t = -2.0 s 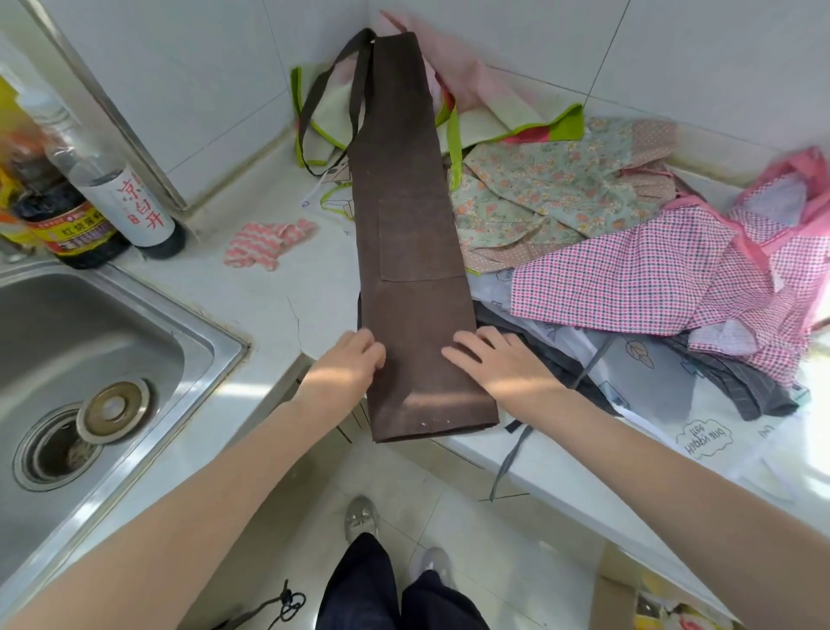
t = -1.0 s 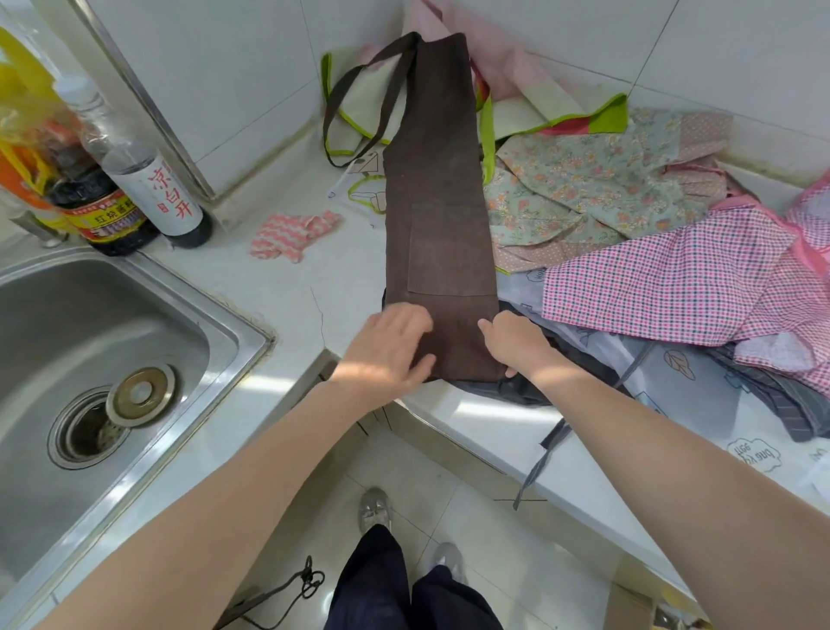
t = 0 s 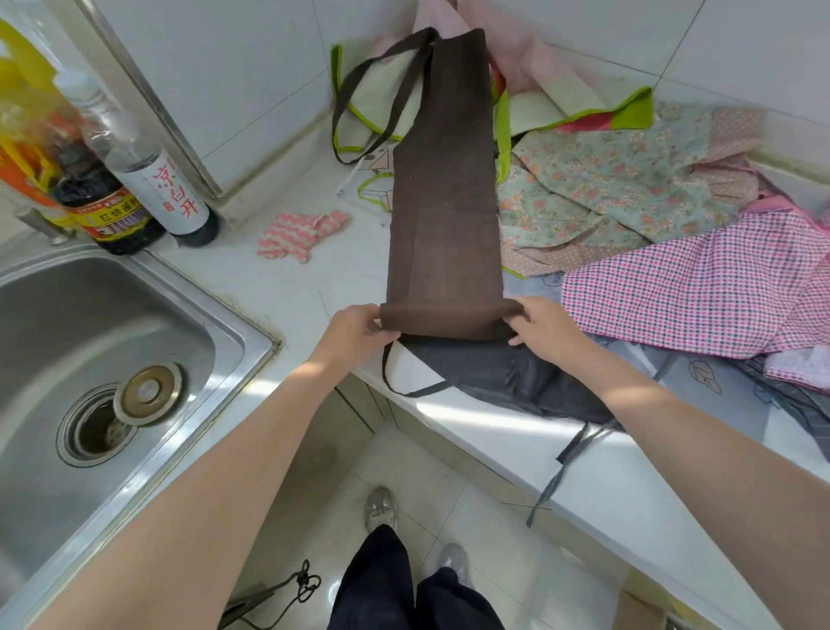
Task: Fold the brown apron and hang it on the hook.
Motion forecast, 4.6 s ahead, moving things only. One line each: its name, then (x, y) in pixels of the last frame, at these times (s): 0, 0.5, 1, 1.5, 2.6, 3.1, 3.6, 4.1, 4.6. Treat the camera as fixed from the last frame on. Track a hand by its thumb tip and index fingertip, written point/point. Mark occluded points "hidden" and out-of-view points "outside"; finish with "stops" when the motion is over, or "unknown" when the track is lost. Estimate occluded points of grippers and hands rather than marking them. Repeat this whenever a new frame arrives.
brown apron: (447, 208) (441, 207) (441, 206) (435, 208) (435, 192) (436, 186) (436, 166) (441, 164) (435, 160)
left hand: (394, 329)/(395, 321) (390, 309)/(383, 331) (398, 316)/(432, 279) (398, 343)/(402, 280) (388, 289)/(425, 247) (391, 275)/(403, 242) (395, 220)/(377, 234) (390, 212)/(415, 181) (402, 229)/(409, 183)
right hand: (506, 310)/(492, 307) (480, 307)/(485, 318) (483, 315)/(500, 285) (482, 340)/(465, 284) (489, 289)/(461, 235) (481, 282)/(470, 246) (468, 210)/(488, 223) (489, 234)/(487, 199) (441, 230)/(447, 191)

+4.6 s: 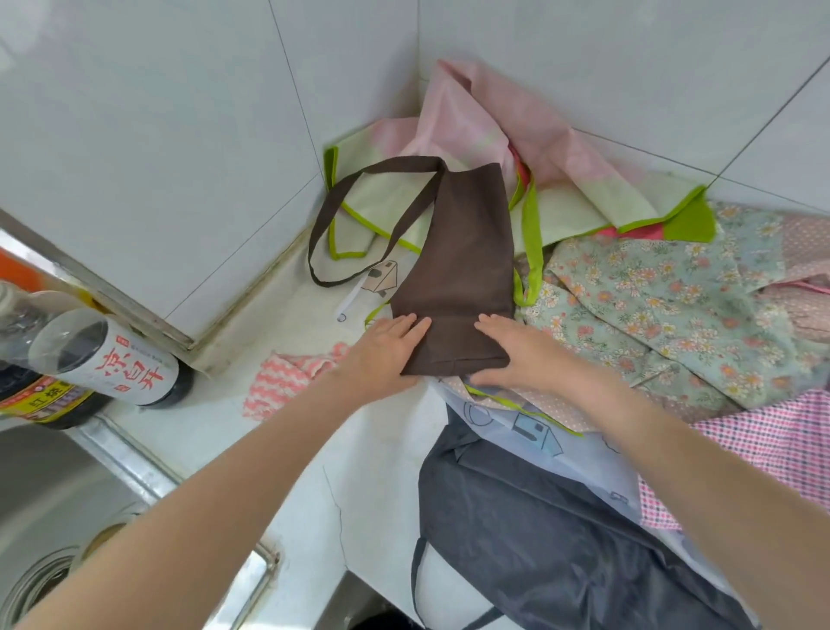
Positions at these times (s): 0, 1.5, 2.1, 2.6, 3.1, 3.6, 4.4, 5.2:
brown apron: (459, 283) (481, 458) (474, 409) (467, 413) (514, 405) (622, 301) (625, 308) outside
left hand: (423, 369)/(428, 308) (433, 541)/(454, 460) (438, 373)/(446, 336) (463, 346)/(487, 329) (477, 328)/(468, 308) (521, 339)/(526, 379) (633, 284)/(613, 222) outside
right hand: (472, 375)/(474, 315) (496, 555)/(496, 453) (513, 404)/(535, 413) (476, 411)/(476, 363) (519, 390)/(511, 357) (659, 286)/(637, 264) (654, 262)/(647, 260) (772, 17)/(670, 90)

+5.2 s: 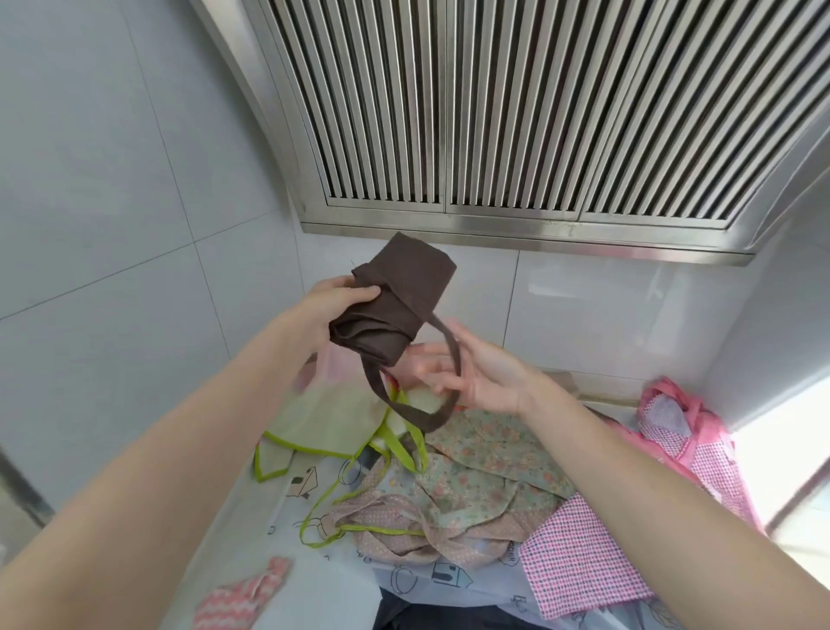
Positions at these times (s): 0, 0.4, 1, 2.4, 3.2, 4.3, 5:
brown apron: (393, 299) (434, 318) (416, 359) outside outside outside hidden
pink checkered apron: (616, 533) (616, 533) (616, 533) (616, 533) (616, 533) (616, 533) (662, 528)
left hand: (380, 293)/(376, 286) (421, 310)/(430, 293) (408, 344)/(425, 337) outside outside outside (599, 493)/(588, 473)
right hand: (438, 334)/(413, 361) (474, 348)/(478, 364) (432, 331)/(428, 313) outside outside outside (645, 507)/(637, 496)

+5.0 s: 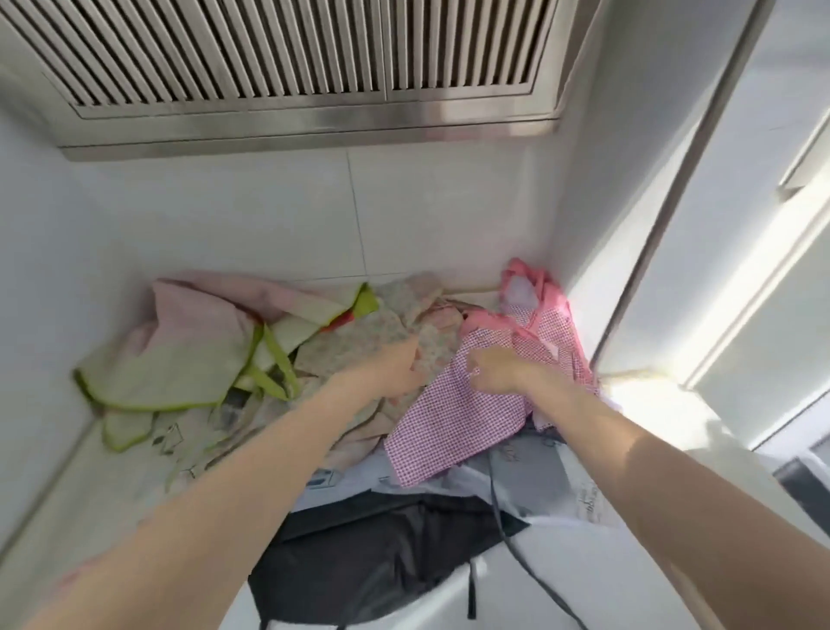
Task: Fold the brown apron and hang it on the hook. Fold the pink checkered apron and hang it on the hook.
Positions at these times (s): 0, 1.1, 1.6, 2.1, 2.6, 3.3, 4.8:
pink checkered apron: (486, 390) (469, 391) (407, 411) (388, 395) (322, 391) (296, 388) (339, 446)
left hand: (428, 375)/(423, 360) (378, 337)/(372, 337) (237, 389)/(219, 381) (296, 245)/(286, 274) (170, 314)/(155, 271) outside (147, 404)/(151, 409)
right hand: (473, 377)/(473, 369) (342, 390)/(337, 399) (378, 342)/(367, 342) (347, 279)/(341, 268) (276, 185)/(256, 195) (238, 274)/(255, 233) (245, 342)/(232, 341)

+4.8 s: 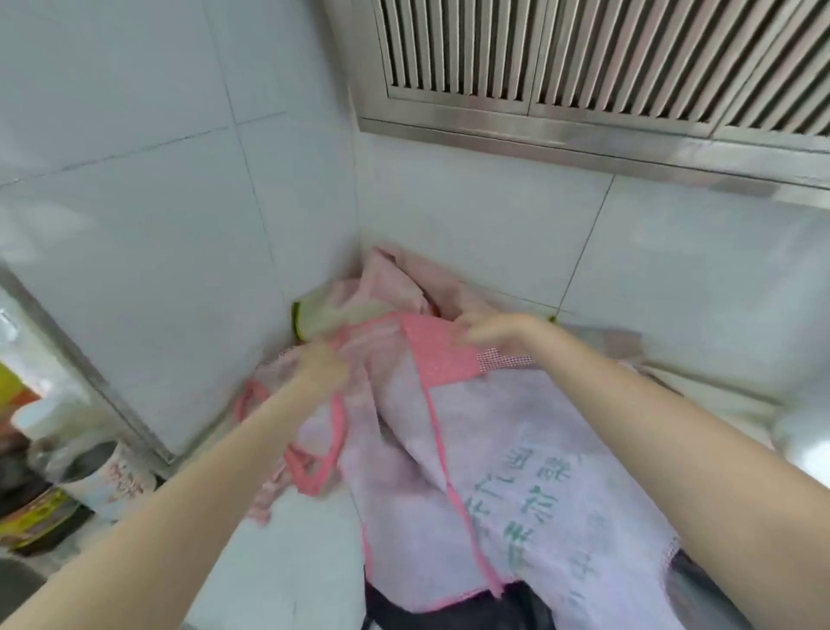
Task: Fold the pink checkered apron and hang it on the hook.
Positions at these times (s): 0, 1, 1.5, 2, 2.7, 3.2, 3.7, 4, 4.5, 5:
pink checkered apron: (473, 468) (534, 437) (513, 429) (484, 432) (474, 440) (498, 383) (497, 469) (501, 448) (479, 428) (475, 420)
left hand: (349, 357)/(352, 363) (511, 308)/(509, 307) (497, 455)/(496, 426) (507, 577)/(516, 494) (478, 455)/(477, 437) (433, 303)/(439, 302) (346, 470)/(347, 470) (399, 385)/(391, 397) (393, 472)/(414, 417) (373, 405)/(372, 423)
right hand: (455, 342)/(443, 336) (683, 290)/(684, 281) (539, 428)/(534, 413) (533, 532)/(515, 514) (490, 463)/(495, 493) (713, 369)/(711, 357) outside/(698, 612) (665, 500)/(665, 492) (575, 446)/(569, 433) (476, 447)/(480, 415)

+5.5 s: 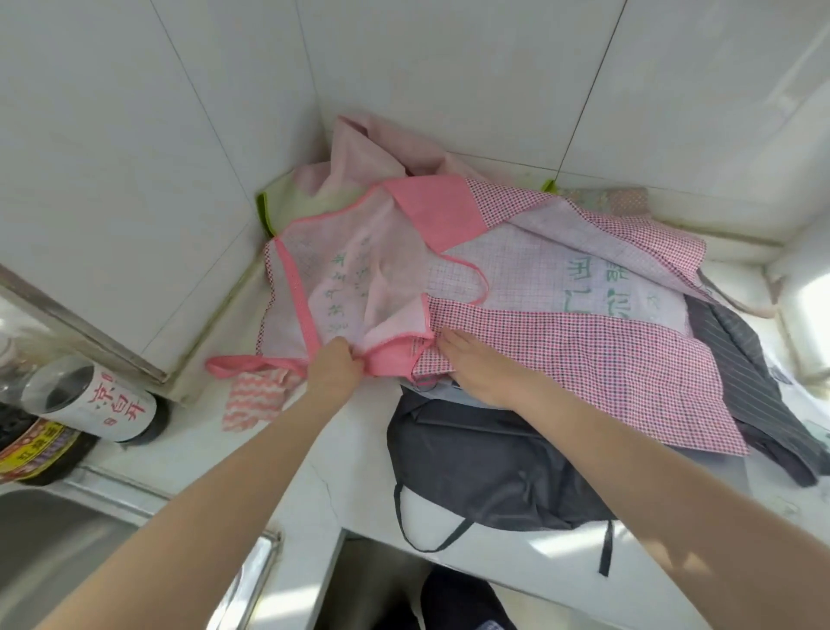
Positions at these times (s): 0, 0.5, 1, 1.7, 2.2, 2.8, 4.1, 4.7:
pink checkered apron: (473, 312) (494, 310) (494, 320) (495, 324) (503, 326) (509, 324) (499, 326) (501, 324)
left hand: (350, 358)/(344, 351) (330, 303)/(333, 297) (398, 365)/(403, 353) (358, 303)/(357, 295) (373, 292)/(380, 275) (404, 205)/(401, 223) (406, 261)/(409, 256) (445, 192)/(440, 195)
right hand: (452, 364)/(438, 328) (448, 400)/(435, 354) (396, 393)/(418, 390) (501, 271)/(500, 278) (483, 283)/(484, 298) (528, 217)/(520, 193) (572, 292)/(566, 283) (625, 210)/(614, 214)

